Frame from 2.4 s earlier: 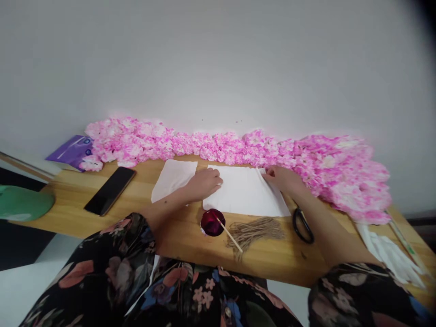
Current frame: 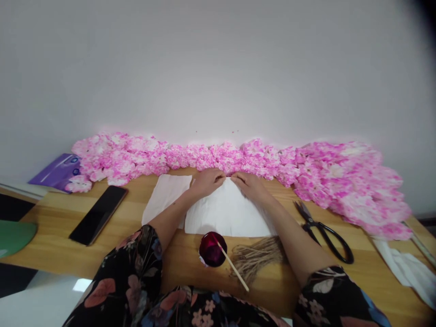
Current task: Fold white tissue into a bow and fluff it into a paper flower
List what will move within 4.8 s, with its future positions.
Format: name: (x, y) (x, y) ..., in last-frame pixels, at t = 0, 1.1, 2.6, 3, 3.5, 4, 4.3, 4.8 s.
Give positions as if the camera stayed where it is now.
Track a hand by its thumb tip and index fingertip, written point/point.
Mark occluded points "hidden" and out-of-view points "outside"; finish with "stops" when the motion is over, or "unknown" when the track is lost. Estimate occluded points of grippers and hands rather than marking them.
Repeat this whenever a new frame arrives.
white tissue sheet: (228, 208) (244, 206) (253, 201) (283, 203) (250, 179) (238, 194) (250, 193) (252, 183)
right hand: (233, 178)/(232, 183) (236, 176)/(232, 174) (268, 188)/(265, 177) (300, 190)/(300, 177) (257, 159)/(257, 140) (249, 185)/(247, 167) (267, 188)/(268, 173) (253, 167)/(254, 144)

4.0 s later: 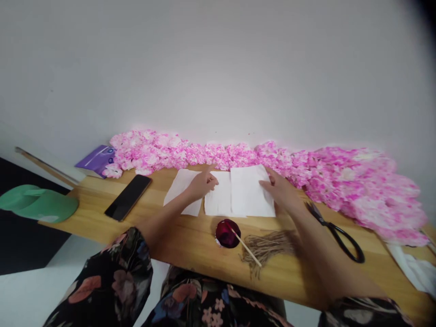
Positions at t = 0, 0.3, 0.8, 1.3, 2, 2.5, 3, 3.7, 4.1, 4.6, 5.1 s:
white tissue sheet: (251, 191) (262, 193) (266, 177) (220, 194) (220, 197) (220, 197) (222, 195) (223, 192) (241, 179) (246, 193) (246, 195)
left hand: (217, 184)/(218, 166) (214, 202)/(218, 198) (245, 180)/(245, 172) (208, 186)/(208, 165) (209, 186)/(206, 163) (209, 184)/(205, 163) (209, 183)/(204, 164) (207, 182)/(202, 161) (235, 169)/(229, 155) (241, 176)/(240, 175) (232, 172)/(234, 165)
right hand: (261, 182)/(260, 167) (278, 188)/(280, 175) (268, 162)/(270, 144) (238, 190)/(237, 176) (236, 178)/(235, 178) (235, 179)/(235, 180) (237, 175)/(238, 177) (235, 173)/(238, 174) (256, 159)/(261, 161) unknown

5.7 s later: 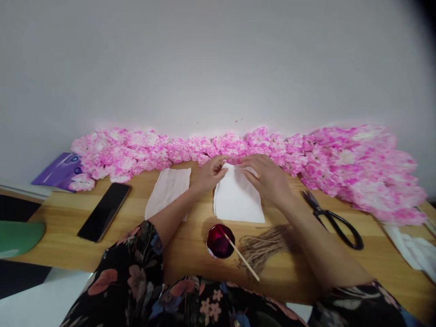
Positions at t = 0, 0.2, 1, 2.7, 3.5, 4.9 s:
right hand: (245, 170)/(240, 167) (237, 169)/(234, 167) (240, 166)/(239, 166) (235, 166)/(233, 166) (247, 166)/(246, 168) (245, 181)/(244, 169)

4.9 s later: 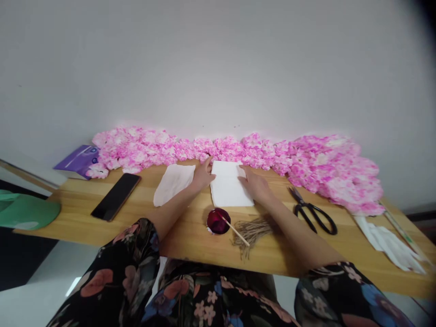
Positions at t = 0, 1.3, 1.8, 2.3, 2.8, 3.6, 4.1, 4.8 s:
left hand: (217, 174)/(213, 155) (214, 198)/(213, 201) (209, 200)/(211, 201) (223, 192)/(226, 178) (223, 178)/(229, 167) (226, 184)/(227, 170) (206, 169)/(206, 162) (220, 176)/(222, 169)
right hand: (241, 176)/(241, 167) (261, 212)/(247, 209) (261, 212)/(249, 208) (232, 195)/(228, 180) (233, 182)/(232, 167) (232, 187)/(233, 171) (251, 176)/(251, 177) (242, 165)/(242, 168)

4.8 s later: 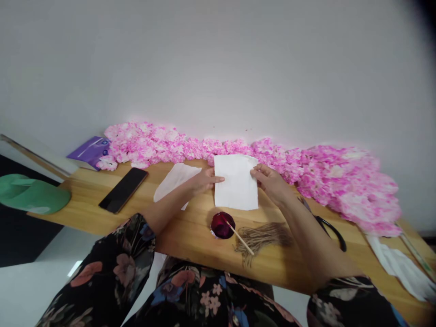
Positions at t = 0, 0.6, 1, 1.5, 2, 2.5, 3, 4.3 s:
white tissue sheet: (236, 182) (235, 181) (236, 182) (237, 190) (237, 190) (238, 191) (238, 193) (239, 177)
left hand: (228, 180)/(229, 172) (227, 179)/(225, 178) (227, 179)/(227, 178) (223, 179)/(225, 181) (222, 180)/(226, 181) (220, 179)/(228, 184) (225, 181)/(232, 183) (235, 179)/(233, 181)
right hand: (251, 171)/(251, 173) (251, 183)/(252, 186) (253, 183)/(251, 186) (257, 183)/(255, 184) (258, 182)/(254, 183) (260, 181)/(255, 182) (240, 187)/(236, 179) (244, 184)/(250, 152)

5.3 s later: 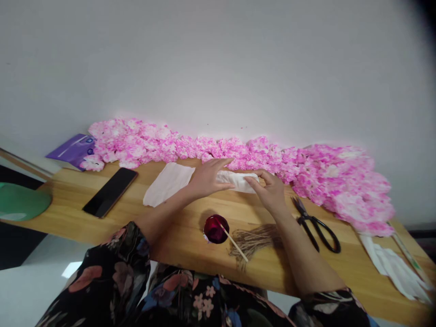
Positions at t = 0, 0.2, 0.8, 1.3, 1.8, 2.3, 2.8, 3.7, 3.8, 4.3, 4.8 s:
white tissue sheet: (238, 182) (239, 183) (237, 186) (234, 189) (238, 167) (246, 171) (244, 166) (241, 169) (244, 166) (229, 167) (218, 160)
left hand: (234, 187)/(234, 160) (239, 182)/(238, 177) (238, 184)/(237, 183) (241, 190)/(237, 184) (234, 161)/(235, 160) (217, 151)/(222, 153) (233, 164)/(236, 161) (237, 174)/(233, 175) (236, 176)/(233, 174) (230, 158)/(229, 156) (217, 148)/(217, 147)
right hand: (247, 177)/(248, 178) (248, 177)/(249, 177) (249, 180)/(250, 175) (249, 179)/(251, 181) (257, 172)/(250, 154) (255, 174)/(258, 178) (245, 166)/(245, 166) (244, 155)/(246, 157) (248, 154)/(249, 157) (250, 148)/(246, 150) (231, 185)/(234, 194)

